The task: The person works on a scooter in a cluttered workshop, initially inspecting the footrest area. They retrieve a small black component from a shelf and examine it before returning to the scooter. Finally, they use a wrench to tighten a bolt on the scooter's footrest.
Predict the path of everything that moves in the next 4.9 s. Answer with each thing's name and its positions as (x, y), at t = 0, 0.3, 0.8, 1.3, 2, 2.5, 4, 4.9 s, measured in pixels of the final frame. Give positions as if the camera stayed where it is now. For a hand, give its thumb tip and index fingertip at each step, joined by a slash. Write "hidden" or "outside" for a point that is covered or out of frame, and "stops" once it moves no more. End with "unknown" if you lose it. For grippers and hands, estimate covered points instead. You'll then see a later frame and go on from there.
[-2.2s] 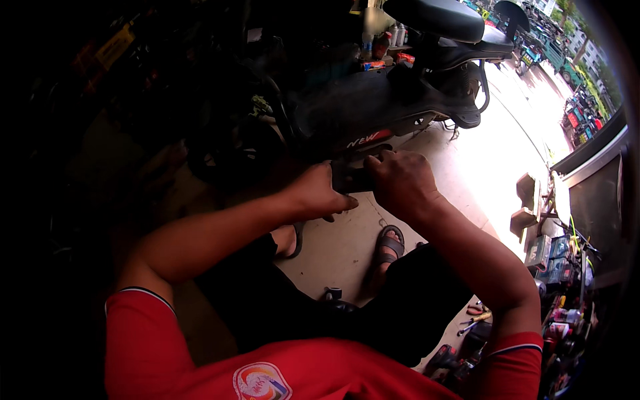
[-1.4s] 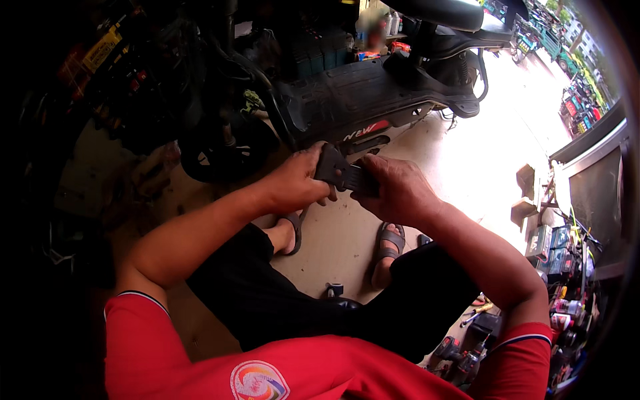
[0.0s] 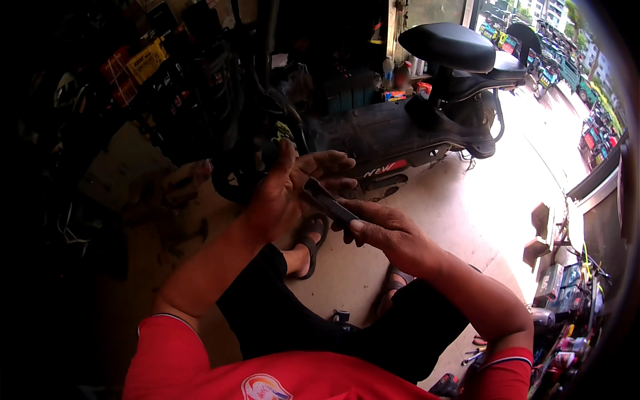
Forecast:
black plastic scooter footrest: (332, 206) (354, 190) (361, 204) (353, 205) (359, 195) (356, 210) (361, 179) (357, 183)
left hand: (278, 136)/(345, 157) (301, 156)/(344, 167) (357, 233)/(365, 178) (352, 237)/(353, 185) (314, 169)/(327, 162) (326, 177)/(336, 183) (331, 189)/(341, 186) (352, 222)/(346, 200)
right hand: (353, 223)/(337, 210) (357, 221)/(361, 175) (357, 215)/(349, 187) (347, 219)/(335, 194) (386, 195)/(356, 208) (376, 194)/(341, 213) (381, 182)/(386, 151) (364, 186)/(358, 175)

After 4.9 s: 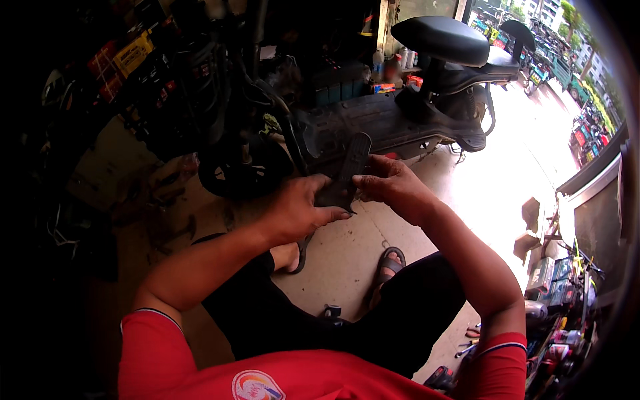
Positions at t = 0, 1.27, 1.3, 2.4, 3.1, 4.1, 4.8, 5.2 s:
black plastic scooter footrest: (347, 175) (366, 116) (366, 116) (366, 116) hidden hidden hidden hidden
black scooter basket with cage lid: hidden hidden hidden (195, 91) (200, 92) (240, 98) (227, 92) (232, 92)
left hand: (343, 216)/(337, 193) (297, 232)/(306, 209) (295, 228)/(303, 206) (147, 232)/(151, 232) (156, 178)/(158, 175) (184, 63)/(182, 60) (187, 56)/(190, 55) (189, 55)/(191, 55)
right hand: (356, 178)/(349, 167) (421, 224)/(435, 217) (424, 241)/(440, 235) (374, 175)/(373, 171) (171, 37)/(183, 30) (227, 89)/(233, 78) (186, 77)/(206, 76) (196, 72)/(214, 78)

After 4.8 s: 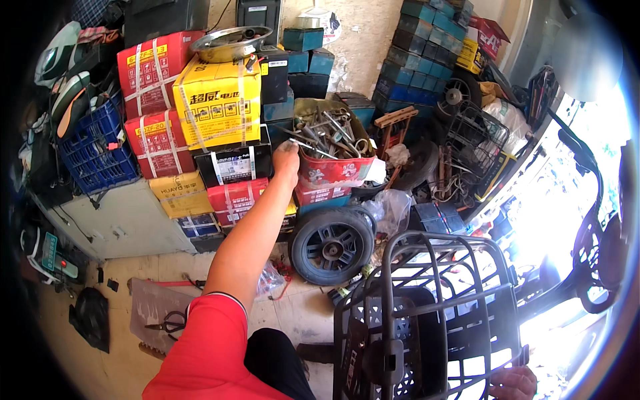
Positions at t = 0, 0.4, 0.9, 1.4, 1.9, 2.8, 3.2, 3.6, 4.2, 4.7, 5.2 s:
metal T-handle socket wrench: hidden hidden hidden hidden hidden hidden hidden (318, 144) (330, 105) (217, 181) (180, 388)
black scooter basket with cage lid: (425, 322) (428, 320) (432, 323) (427, 332) (424, 330) (422, 337) (427, 345) (418, 324) (418, 334) (393, 359) (419, 341)
left hand: (295, 143)/(298, 140) (298, 141)/(298, 140) (314, 134)/(310, 117) (321, 124)/(317, 117) (322, 130)/(318, 133) (340, 129)/(340, 136) (328, 121)/(323, 121) (303, 103)/(306, 105) (325, 127)/(333, 113) (202, 245)/(205, 223) outside
right hand: (493, 396)/(489, 378) (498, 388)/(489, 377) (502, 390)/(497, 381) (494, 398)/(488, 385) (498, 393)/(490, 380) outside/(508, 395) outside/(517, 391) outside/(504, 388) outside/(477, 392) outside outside

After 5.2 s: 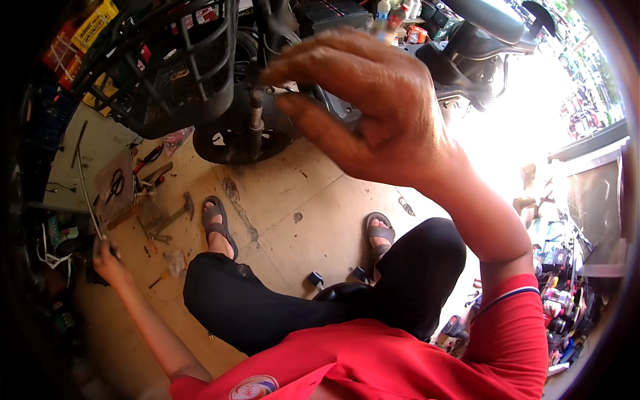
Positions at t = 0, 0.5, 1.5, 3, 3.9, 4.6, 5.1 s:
metal T-handle socket wrench: (87, 195) (123, 276) (426, 168) (373, 177) (379, 180) (375, 180) (383, 180)
left hand: (103, 238)/(104, 230) (176, 349)/(161, 326) (385, 110)/(384, 85) (377, 181)/(377, 181) (429, 212)/(417, 217) (379, 197)/(378, 197) (389, 185)/(393, 184)
right hand: (294, 102)/(283, 75) (507, 247)/(423, 230) (453, 207)/(442, 190) (386, 198)/(383, 200) (387, 203)/(385, 201) (394, 213)/(394, 209) (402, 217)/(396, 226)

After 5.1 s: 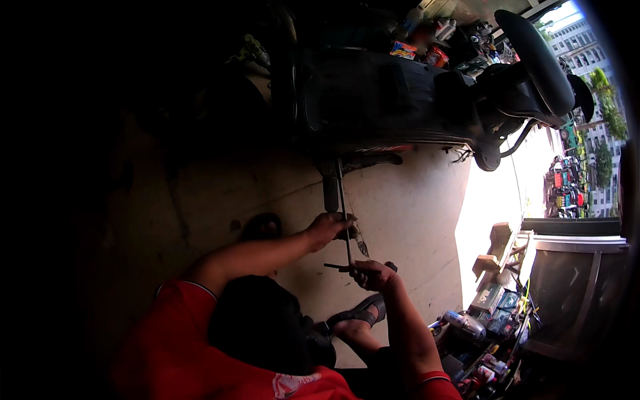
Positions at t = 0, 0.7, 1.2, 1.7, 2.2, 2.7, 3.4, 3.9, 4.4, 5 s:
right hand: (355, 260)/(346, 268) (343, 267)/(348, 252) (338, 269)/(344, 260) (339, 270)/(343, 262) (335, 270)/(339, 259) (346, 268)/(350, 255) (349, 270)/(344, 266) (348, 269)/(333, 267) (340, 284)/(341, 267) (351, 264)/(343, 253)

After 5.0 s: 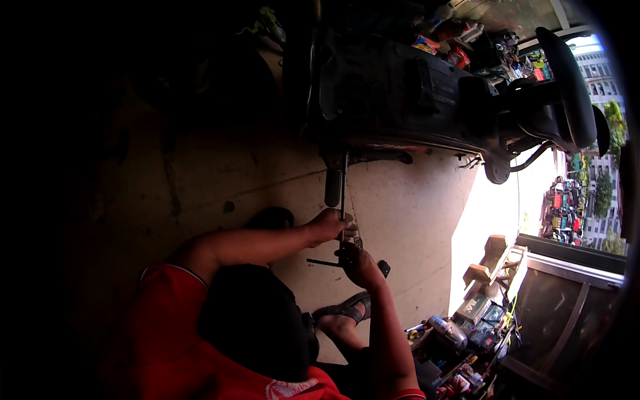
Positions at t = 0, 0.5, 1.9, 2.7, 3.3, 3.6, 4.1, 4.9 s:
metal T-handle socket wrench: (342, 209) (346, 211) (320, 243) (317, 216) (322, 215) stops
left hand: (353, 222)/(357, 224) (355, 220)/(356, 224) (305, 164)/(311, 159) (322, 186)/(321, 196) (323, 184)/(328, 194) (322, 183)/(328, 192) (332, 185)/(331, 195) (320, 179)/(325, 192)
right hand: (345, 260)/(338, 249) (346, 243)/(345, 243) (320, 268)/(318, 263) (316, 242)/(311, 234) (326, 265)/(320, 254) (325, 261)/(317, 248) stops

